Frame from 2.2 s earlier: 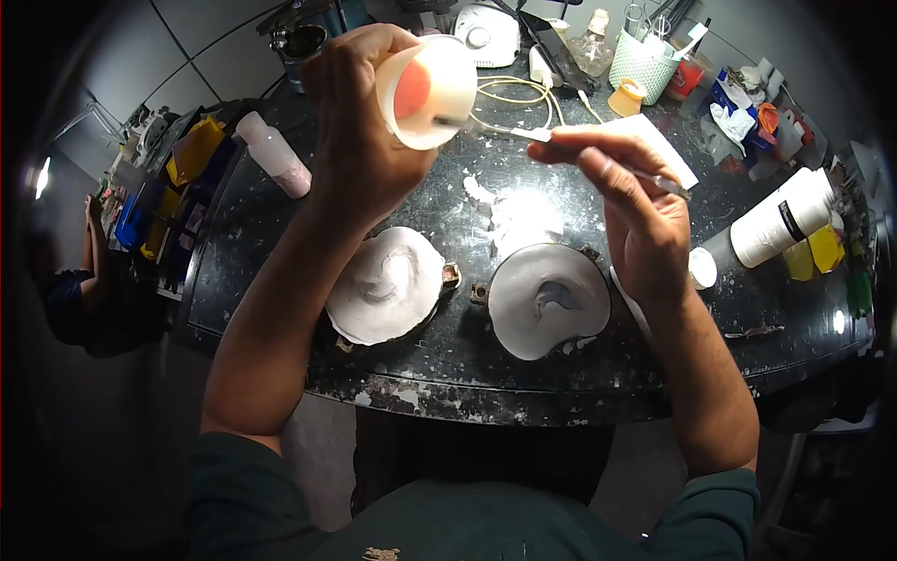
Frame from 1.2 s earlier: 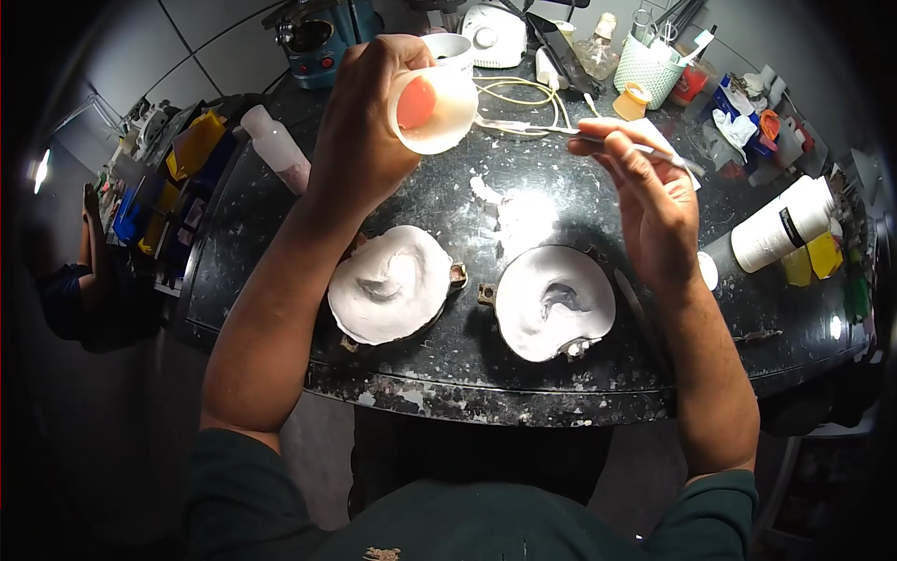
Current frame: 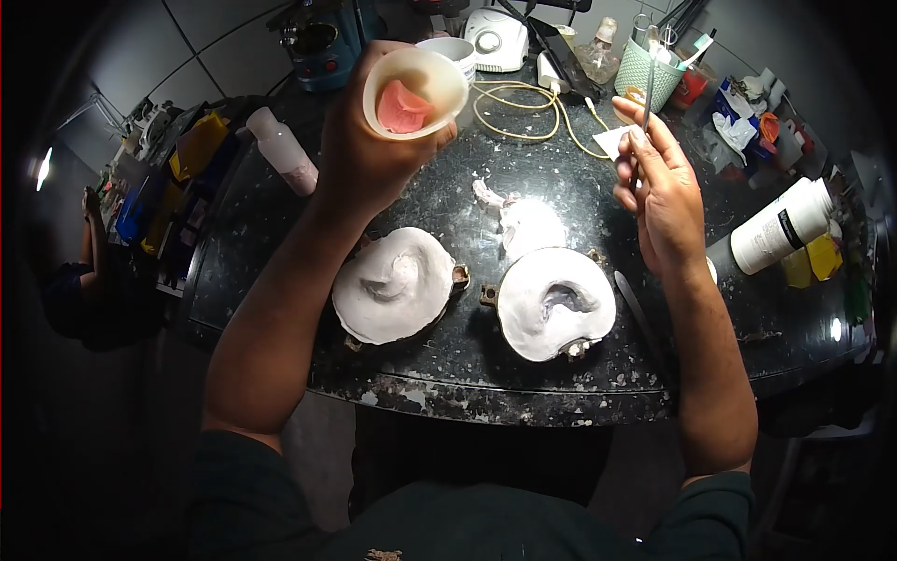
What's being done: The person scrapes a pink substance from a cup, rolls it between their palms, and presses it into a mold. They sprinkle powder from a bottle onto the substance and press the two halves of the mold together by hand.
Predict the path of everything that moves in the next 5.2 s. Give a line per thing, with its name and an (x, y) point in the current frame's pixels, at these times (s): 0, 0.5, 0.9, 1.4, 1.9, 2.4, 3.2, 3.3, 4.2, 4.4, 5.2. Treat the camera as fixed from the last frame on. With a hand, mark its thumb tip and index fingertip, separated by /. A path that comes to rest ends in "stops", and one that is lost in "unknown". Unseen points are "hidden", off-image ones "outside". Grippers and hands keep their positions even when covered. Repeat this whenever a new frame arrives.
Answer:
translucent silicone mixing cup: (415, 94) (427, 104) (417, 96) (448, 118) (443, 121) (467, 153) (486, 182) stops
pink dough lump: (402, 108) (413, 117) (417, 116) (482, 185) (495, 158) (587, 163) (493, 187) stops
thin metal spatula: (646, 119) (569, 154) (576, 179) stops
white powder bottle: (779, 226) (779, 226) (779, 226) (779, 226) (779, 226) (779, 226) (779, 226) (779, 226) (786, 185) stops
left hand: (457, 123)/(427, 70) (458, 132)/(435, 87) (465, 114)/(440, 87) (475, 153)/(447, 110) (448, 150)/(429, 105) (465, 188)/(468, 133) (486, 212)/(486, 118) (487, 130)/(462, 78) (690, 60)/(725, 119) (671, 66)/(728, 102) (685, 103)/(725, 88)
right hand: (636, 128)/(613, 107) (595, 176)/(586, 163) (608, 164)/(608, 154) (544, 189)/(539, 165) (492, 147)/(483, 137) (616, 110)/(548, 117) (757, 357)/(721, 388) (664, 461)/(660, 449) (760, 206)/(795, 167) (764, 200)/(798, 150) (758, 199)/(790, 159)

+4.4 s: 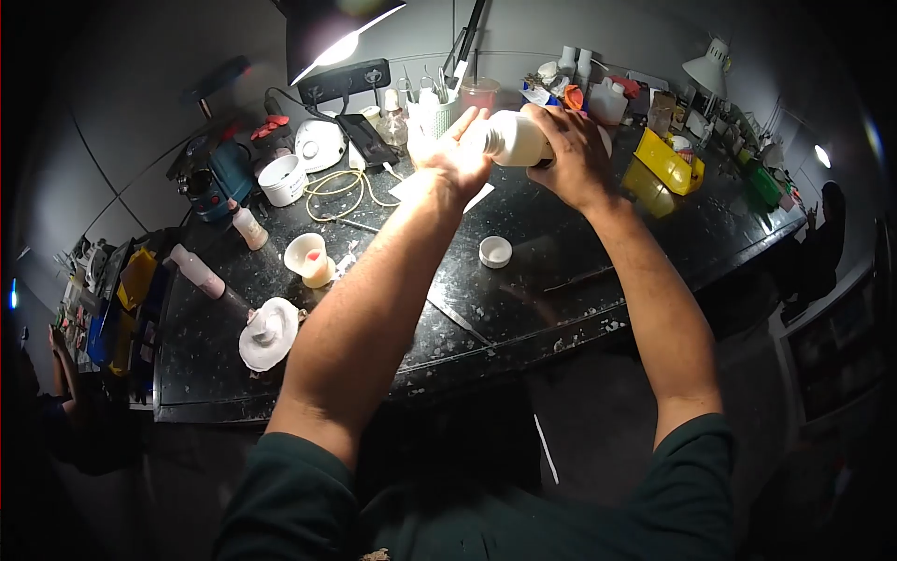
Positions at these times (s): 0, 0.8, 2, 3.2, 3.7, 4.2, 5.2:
translucent silicone mixing cup: (307, 257) (307, 257) (307, 257) (300, 244) (283, 226) (280, 207) (277, 211)
pink dough lump: (313, 255) (313, 255) (313, 255) (312, 240) (299, 225) (282, 204) hidden
white powder bottle: (530, 139) (542, 136) (562, 160) stops
left hand: (406, 116)/(476, 109) (432, 134)/(466, 101) (398, 147)/(399, 123) (314, 267)/(296, 228) (295, 254)/(280, 219) (285, 241)/(266, 190) (293, 226)/(270, 184)
right hand: (531, 165)/(530, 108) (527, 168)/(545, 118) (402, 126)/(370, 124) (296, 248)/(295, 216) (298, 244)/(299, 216) (294, 234)/(296, 177) (323, 176)/(308, 196)

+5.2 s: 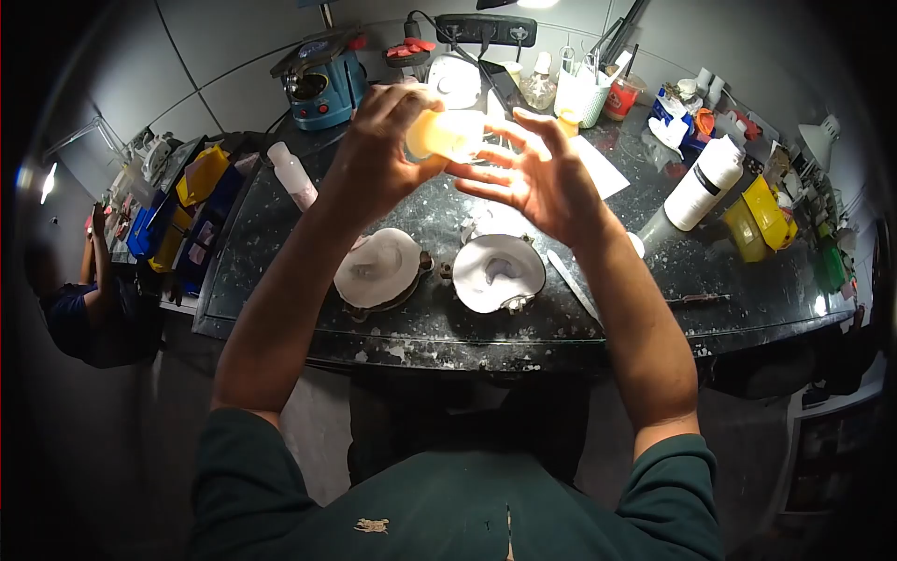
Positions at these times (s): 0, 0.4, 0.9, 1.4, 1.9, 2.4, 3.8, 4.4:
translucent silicone mixing cup: (446, 135) (444, 137) (424, 145) (410, 148) (394, 152) (377, 157) hidden hidden
left hand: (455, 157)/(446, 103) (433, 145)/(449, 100) (433, 172)/(416, 128) (476, 171)/(456, 109) (459, 136)/(472, 133) (458, 152)/(476, 159) (445, 140)/(463, 144) (438, 133)/(452, 125)
right hand: (516, 116)/(471, 131) (475, 124)/(454, 133) (475, 132)/(468, 138) (493, 133)/(470, 142) (487, 137)/(479, 137) (470, 175)/(472, 130) (477, 144)/(485, 135) (459, 174)/(483, 115)

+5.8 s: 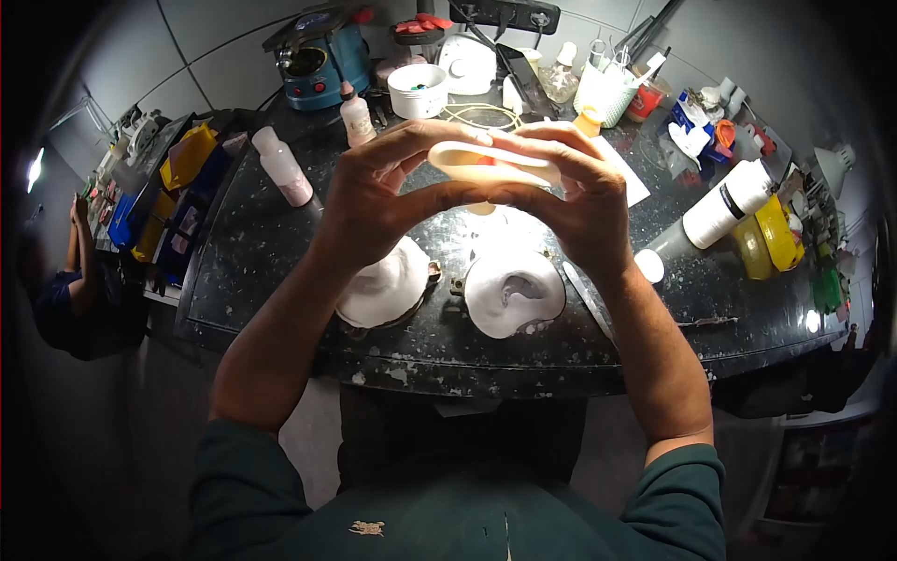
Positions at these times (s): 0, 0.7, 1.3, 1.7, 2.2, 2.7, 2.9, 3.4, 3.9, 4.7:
translucent silicone mixing cup: (493, 165) (500, 176) (489, 152) (476, 160) (481, 184) (492, 166) (489, 158) (482, 157) (501, 214) (440, 182)
pink dough lump: hidden (505, 175) (498, 173) (486, 175) (533, 195) (507, 177) (515, 177) (498, 183) (504, 205) (448, 196)
left hand: (475, 202)/(476, 141) (485, 211)/(487, 147) (468, 187)/(465, 124) (464, 191)/(464, 120) (494, 217)/(500, 152) (491, 205)/(483, 134) (497, 204)/(485, 135) (493, 199)/(478, 140) (497, 234)/(520, 178) (489, 217)/(458, 188)
right hand: (491, 198)/(500, 143) (500, 196)/(503, 158) (505, 200)/(501, 136) (482, 213)/(532, 105) (489, 199)/(511, 170) (485, 207)/(525, 186) (494, 189)/(523, 197) (482, 226)/(525, 183) (497, 234)/(533, 128) (576, 133)/(527, 113)

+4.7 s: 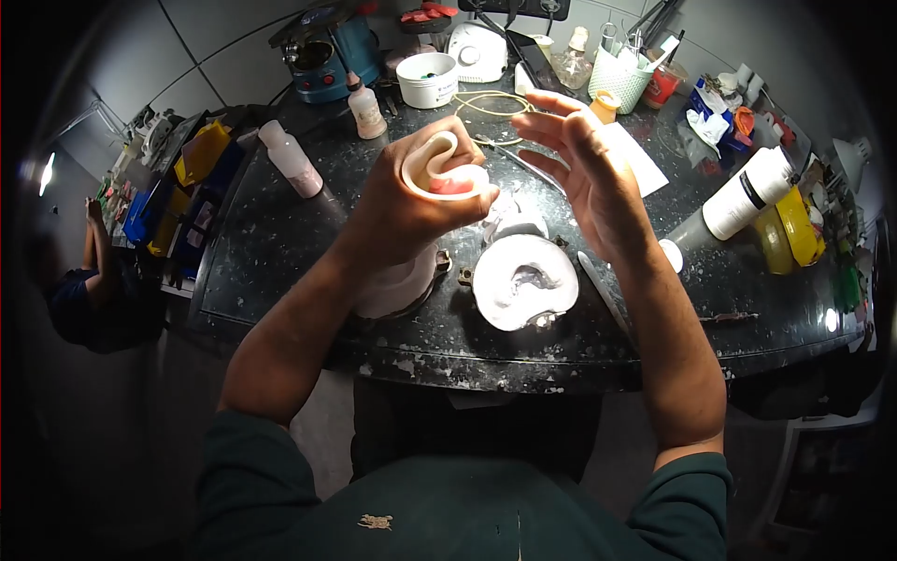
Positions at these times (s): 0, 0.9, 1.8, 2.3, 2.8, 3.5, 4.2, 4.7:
translucent silicone mixing cup: (443, 168) (372, 130) (408, 125) (424, 141) (376, 146) (389, 127) stops
pink dough lump: (453, 182) (378, 132) (420, 136) (434, 155) (392, 147) (391, 132) stops
left hand: (496, 203)/(462, 174) (437, 142)/(407, 129) (447, 156)/(430, 93) (461, 168)/(438, 124) (427, 147)/(407, 155) (434, 136)/(412, 109) (424, 141)/(405, 99) (424, 143)/(404, 96)
right hand: (583, 113)/(534, 96) (615, 93)/(605, 133) (559, 124)/(564, 167) (526, 154)/(516, 128) (600, 109)/(582, 91) (681, 270)/(672, 250) (543, 333)/(532, 276) (521, 332)/(537, 282)

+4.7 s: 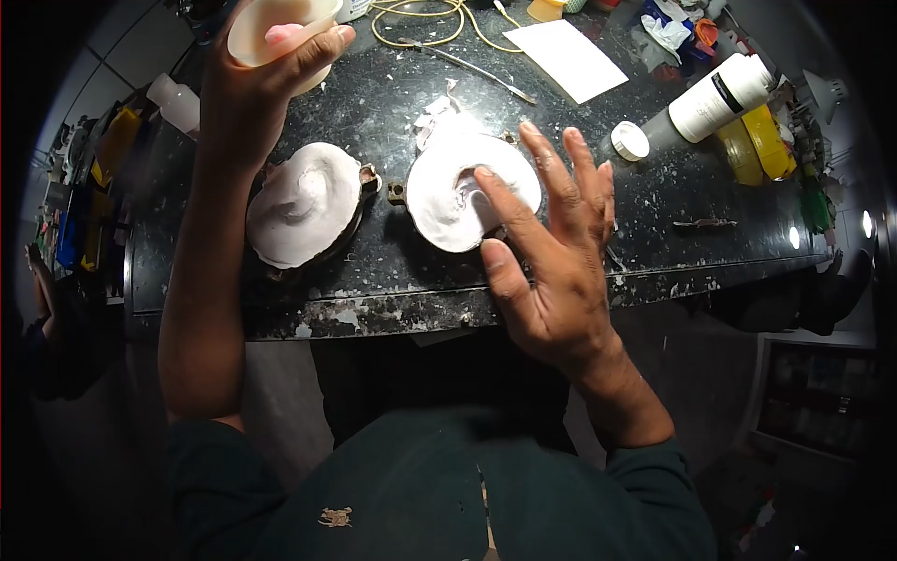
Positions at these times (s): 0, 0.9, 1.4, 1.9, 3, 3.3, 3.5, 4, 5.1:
translucent silicone mixing cup: (283, 31) (310, 38) (311, 36) (307, 55) (355, 69) stops
pink dough lump: (286, 35) (321, 57) (313, 61) (337, 52) (344, 74) stops
plaster mold half with cavity: (469, 192) (469, 192) (469, 192) (469, 192) (452, 187) (479, 196) (459, 246) (454, 228) (462, 220)
left hand: (328, 41)/outside (364, 64)/(337, 32) (362, 65)/(329, 8) (362, 73)/(321, 53) (371, 212)/(278, 74) (484, 360)/(376, 183) (347, 254)/(476, 149) (412, 227)/(425, 183) (396, 172)/(446, 167)
right hand: (481, 253)/(492, 188) (651, 207)/(611, 221) (582, 174)/(579, 157) (482, 31)/(476, 11) (480, 242)/(422, 90) (460, 272)/(521, 93) (748, 286)/(641, 98) (663, 157)/(649, 104) (513, 332)/(584, 127)

